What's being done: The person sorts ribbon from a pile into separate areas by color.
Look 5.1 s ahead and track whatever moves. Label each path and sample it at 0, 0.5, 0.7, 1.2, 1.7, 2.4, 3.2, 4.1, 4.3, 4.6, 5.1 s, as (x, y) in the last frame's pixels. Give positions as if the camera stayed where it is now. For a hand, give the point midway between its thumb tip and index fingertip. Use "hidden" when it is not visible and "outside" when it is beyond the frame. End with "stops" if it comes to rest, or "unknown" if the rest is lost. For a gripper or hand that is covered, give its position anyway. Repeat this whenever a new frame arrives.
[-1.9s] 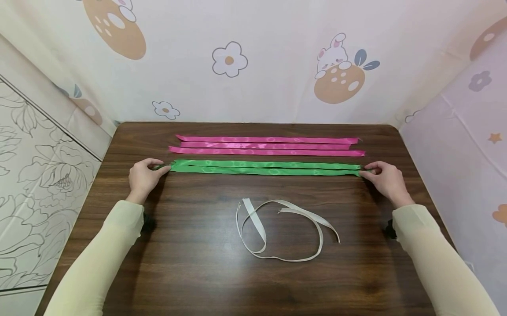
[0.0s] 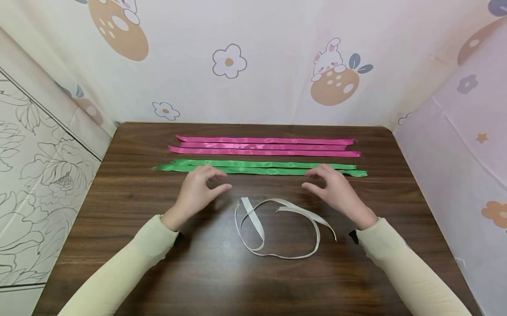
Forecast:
white ribbon: (255, 206) (255, 206) (255, 206) (257, 205) (257, 205) (258, 186) (263, 168) (266, 164) (265, 167) (265, 174) (267, 182)
left hand: (236, 183) (258, 203) (262, 208) (263, 213) (255, 207) (252, 188) (233, 169) (199, 164) (196, 166) (195, 171) (198, 178)
right hand: (313, 181) (294, 195) (290, 199) (288, 202) (294, 201) (306, 187) (328, 168) (352, 169) (353, 172) (351, 178) (353, 182)

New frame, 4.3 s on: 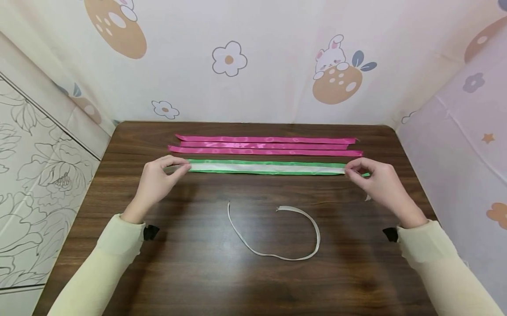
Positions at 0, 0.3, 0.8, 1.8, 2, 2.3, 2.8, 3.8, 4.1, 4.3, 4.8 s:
white ribbon: (266, 168) (266, 174) (268, 182) stops
left hand: (196, 166) (195, 171) (198, 178) (192, 181) (191, 182) (189, 182) (177, 175) (225, 201) (233, 204) (238, 206) (237, 206)
right hand: (355, 173) (353, 178) (355, 182) (358, 186) (359, 186) (361, 185) (374, 181) (321, 201) (305, 206) (298, 209) (296, 208)

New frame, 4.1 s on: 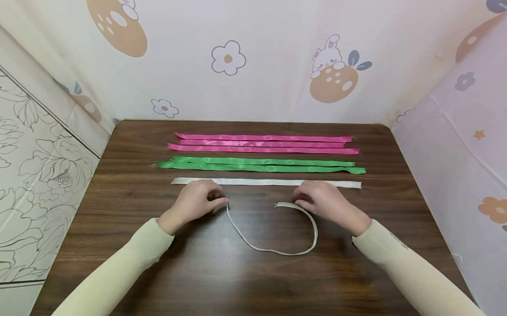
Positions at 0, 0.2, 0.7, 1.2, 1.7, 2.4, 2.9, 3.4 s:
white ribbon: (284, 254) (284, 254) (282, 251) (266, 233) (265, 199) (266, 183) (267, 182) (268, 189)
left hand: (232, 200) (237, 202) (236, 203) (223, 186) (206, 171) (189, 172) (192, 178) (195, 183)
right hand: (303, 202) (296, 205) (294, 204) (315, 184) (341, 170) (359, 176) (359, 184) (356, 190)

